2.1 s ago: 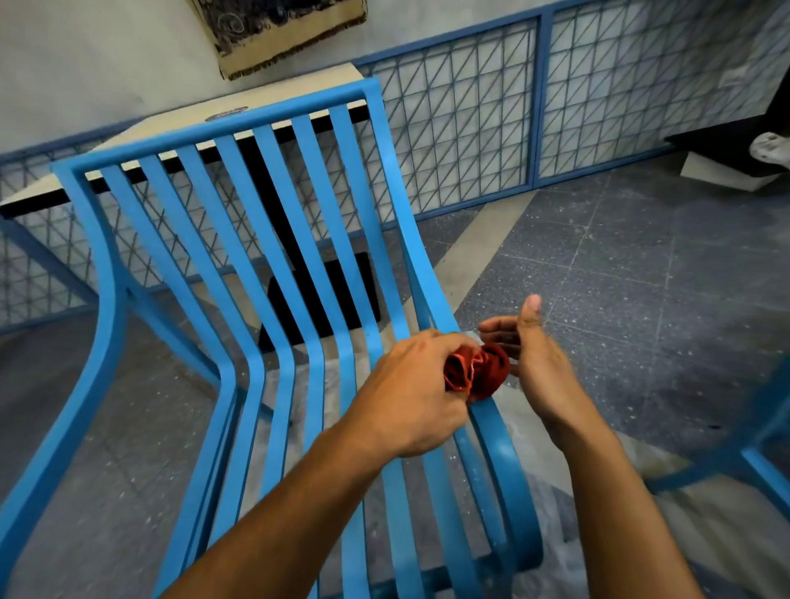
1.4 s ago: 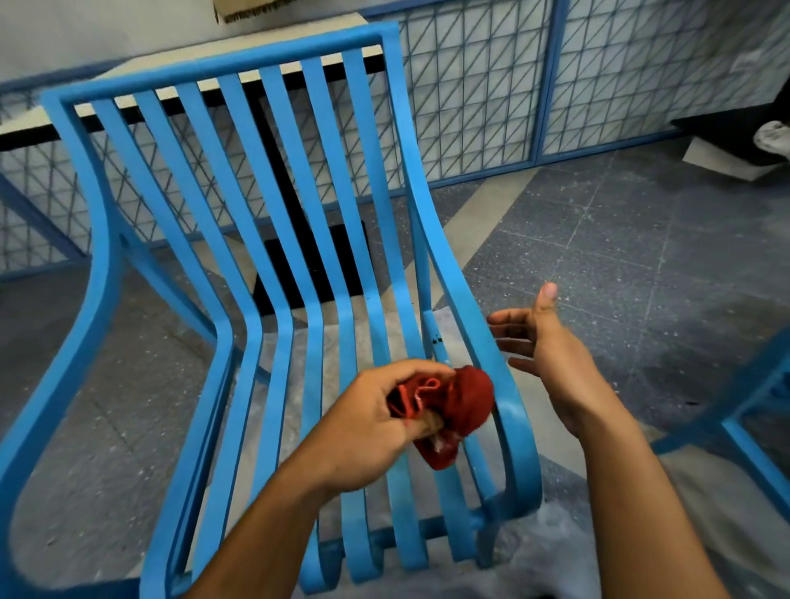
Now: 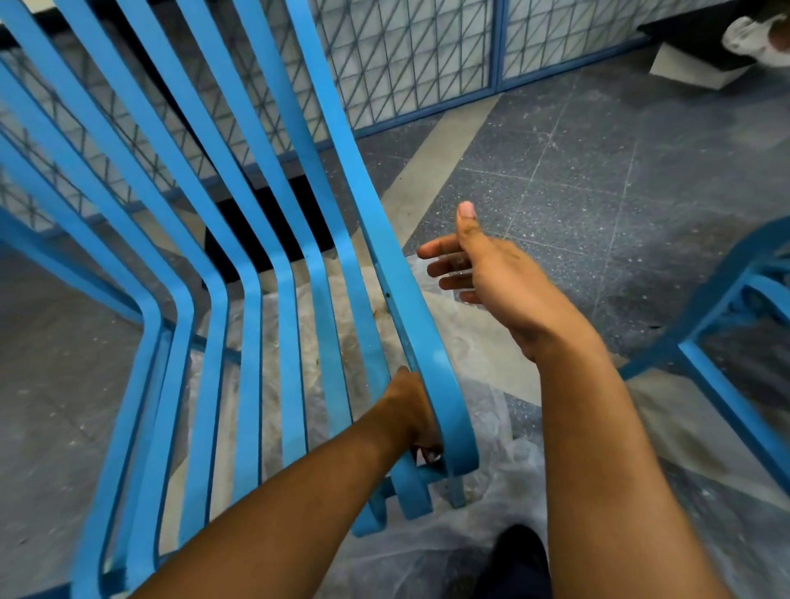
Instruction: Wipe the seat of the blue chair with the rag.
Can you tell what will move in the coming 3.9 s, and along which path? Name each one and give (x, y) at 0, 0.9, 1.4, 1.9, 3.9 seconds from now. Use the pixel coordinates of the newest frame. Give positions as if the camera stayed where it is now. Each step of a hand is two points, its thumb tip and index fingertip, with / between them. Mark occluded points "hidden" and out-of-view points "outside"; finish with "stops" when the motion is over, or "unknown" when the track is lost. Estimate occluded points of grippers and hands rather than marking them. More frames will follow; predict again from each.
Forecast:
red rag: (430, 455) (433, 413) (435, 389) (409, 353) (399, 341)
left hand: (447, 419)/(440, 407) (454, 395)/(424, 376) (452, 385)/(443, 373) (412, 344)/(414, 329) (361, 335)/(354, 308)
right hand: (466, 201)/(420, 252) (445, 214)/(407, 268) (421, 257)/(411, 286) (379, 342)/(392, 318) (415, 348)/(405, 337)

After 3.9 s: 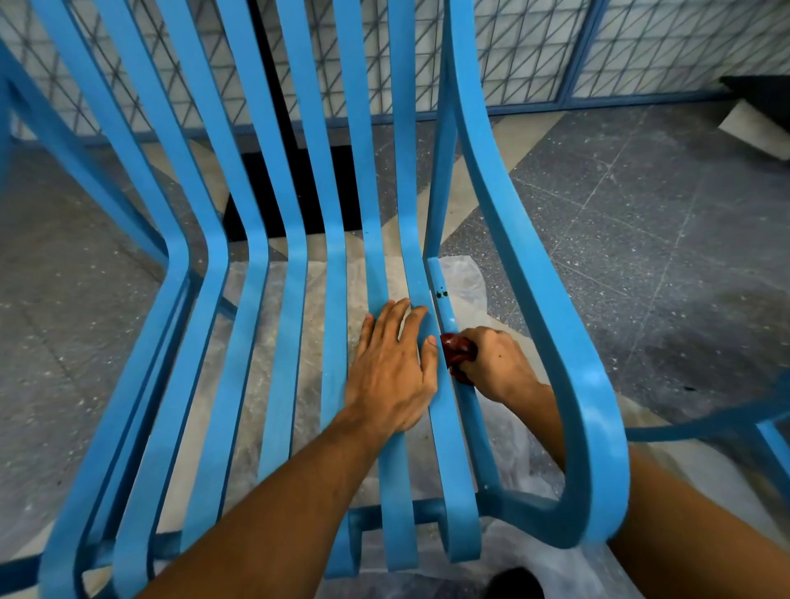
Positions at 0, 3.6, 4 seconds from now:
red rag: (458, 352) (490, 465) (499, 477)
right hand: (476, 364)/(465, 348) (497, 463)/(478, 453) (495, 499)/(485, 490)

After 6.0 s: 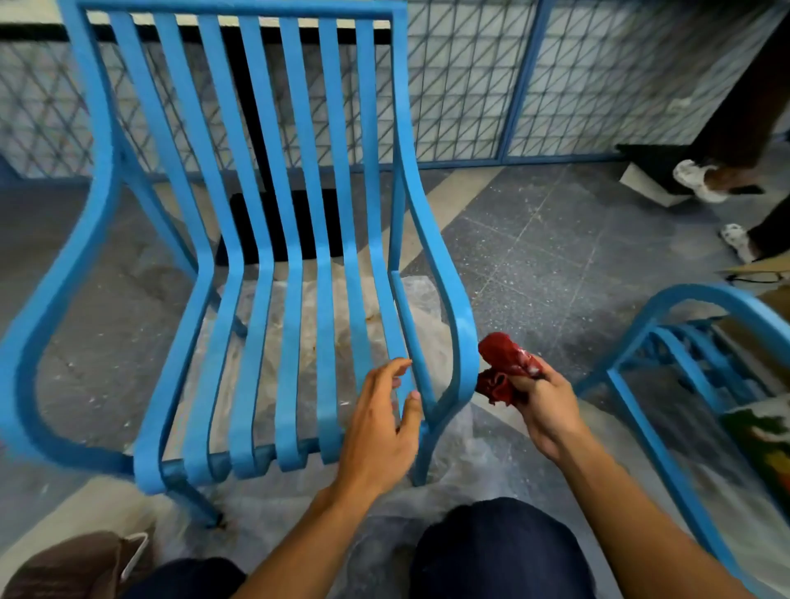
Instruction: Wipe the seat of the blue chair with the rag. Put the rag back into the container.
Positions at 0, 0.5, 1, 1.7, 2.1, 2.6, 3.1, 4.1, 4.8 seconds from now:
red rag: (504, 367) (503, 368) (400, 412) (442, 413) (458, 377) (423, 438) (301, 433) outside outside
left hand: (414, 391)/(412, 361) (530, 421)/(485, 326) (406, 408)/(385, 374) (434, 418)/(444, 376) (449, 387)/(458, 340) (416, 443)/(422, 404) (298, 429)/(283, 388) outside outside
right hand: (510, 385)/(502, 356) (512, 398)/(506, 350) (442, 421)/(421, 394) (535, 374)/(474, 384) (534, 374)/(475, 382) (514, 375)/(481, 384) (360, 404)/(338, 412) outside outside

